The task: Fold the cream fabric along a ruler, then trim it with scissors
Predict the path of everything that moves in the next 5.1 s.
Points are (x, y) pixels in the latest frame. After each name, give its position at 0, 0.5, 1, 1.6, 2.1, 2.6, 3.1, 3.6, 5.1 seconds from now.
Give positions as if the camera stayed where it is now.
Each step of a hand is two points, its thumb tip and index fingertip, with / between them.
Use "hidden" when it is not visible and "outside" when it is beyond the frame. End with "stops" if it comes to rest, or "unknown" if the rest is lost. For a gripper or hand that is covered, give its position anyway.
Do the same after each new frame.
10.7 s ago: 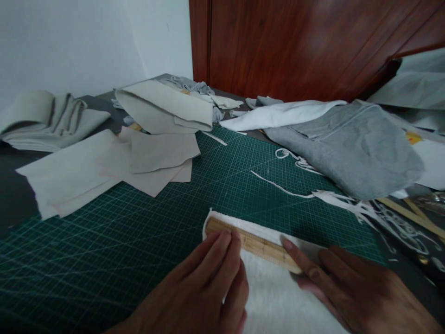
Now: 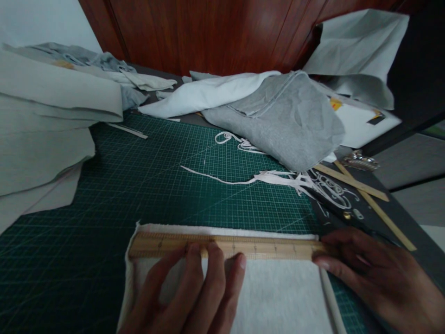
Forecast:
wooden ruler: (236, 248) (237, 248) (243, 250) (243, 250) (239, 249) (237, 251) (181, 246) (178, 246) (162, 248)
pink tailor's chalk: hidden hidden hidden (205, 181) hidden (184, 216) (150, 235) (144, 236) (138, 236)
right hand: (314, 255)/(321, 252) (312, 255)/(320, 252) (319, 238)/(305, 228) (191, 171)/(197, 190) unknown

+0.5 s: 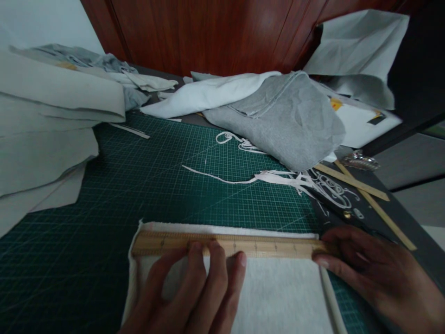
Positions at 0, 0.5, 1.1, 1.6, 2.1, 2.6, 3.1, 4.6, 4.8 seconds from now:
wooden ruler: (238, 247) (244, 248) (243, 248) (239, 247) (238, 249) (183, 244) (179, 244) (164, 246) (163, 246)
pink tailor's chalk: hidden hidden (207, 179) hidden (186, 214) (152, 233) (146, 233) (141, 233) (131, 228)
right hand: (312, 253)/(320, 251) (319, 236)/(305, 226) (194, 169)/(199, 189) unknown

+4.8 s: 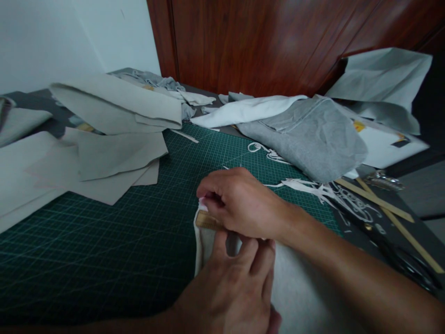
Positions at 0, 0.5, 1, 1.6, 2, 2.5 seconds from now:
wooden ruler: (211, 223) (213, 223) (223, 224) (222, 223) (255, 230) (272, 233)
pink tailor's chalk: (202, 201) (204, 206) (221, 212) (220, 212) (248, 217) (276, 221)
left hand: (282, 298)/(270, 251) (284, 302)/(273, 249) (280, 300)/(265, 256) (284, 304)/(268, 256) (279, 303)/(268, 250) (281, 298)/(272, 242)
right hand: (208, 198)/(204, 208) (210, 203)/(206, 214) (233, 210)/(227, 224) (229, 208)/(223, 221) (252, 215)/(246, 229) (276, 224)/(271, 235)

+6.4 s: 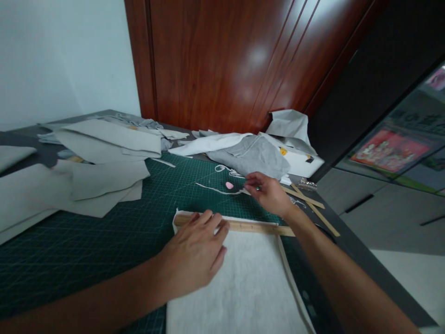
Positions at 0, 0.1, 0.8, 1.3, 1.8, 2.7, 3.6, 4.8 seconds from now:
wooden ruler: (236, 226) (235, 230) (251, 245) (201, 189) (177, 183) (114, 228) stops
cream fabric piece: (233, 283) (233, 283) (236, 289) (241, 267) (226, 215) (226, 225) (242, 212) (240, 233)
left hand: (224, 246)/(227, 231) (216, 235)/(219, 231) (212, 221)/(209, 225) (181, 185)/(179, 192) (174, 183)/(171, 178) (195, 224)/(206, 223) (229, 193)/(239, 174) (259, 196)/(251, 185)
right hand: (246, 188)/(244, 185) (254, 190)/(252, 189) (287, 262)/(291, 270) (246, 182)/(244, 183) (291, 200)/(289, 193) (268, 224)/(270, 210) (254, 196)/(264, 187) (273, 181)/(269, 204)

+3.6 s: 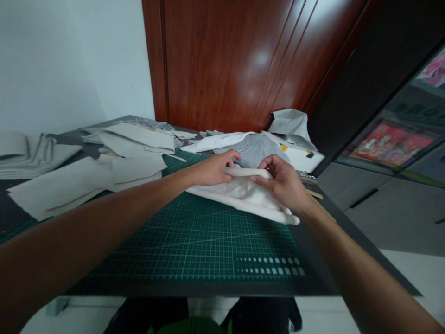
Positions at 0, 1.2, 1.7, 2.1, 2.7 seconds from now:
cream fabric piece: (243, 195) (240, 206) (235, 204) (236, 206) (253, 184)
left hand: (232, 179)/(240, 163) (253, 174)/(247, 166) (250, 163)/(238, 176) (247, 166)/(243, 172) (238, 217)/(250, 216)
right hand: (251, 177)/(260, 171) (263, 161)/(262, 182) (258, 163)/(265, 171) (259, 157)/(264, 176) (270, 126)/(272, 146)

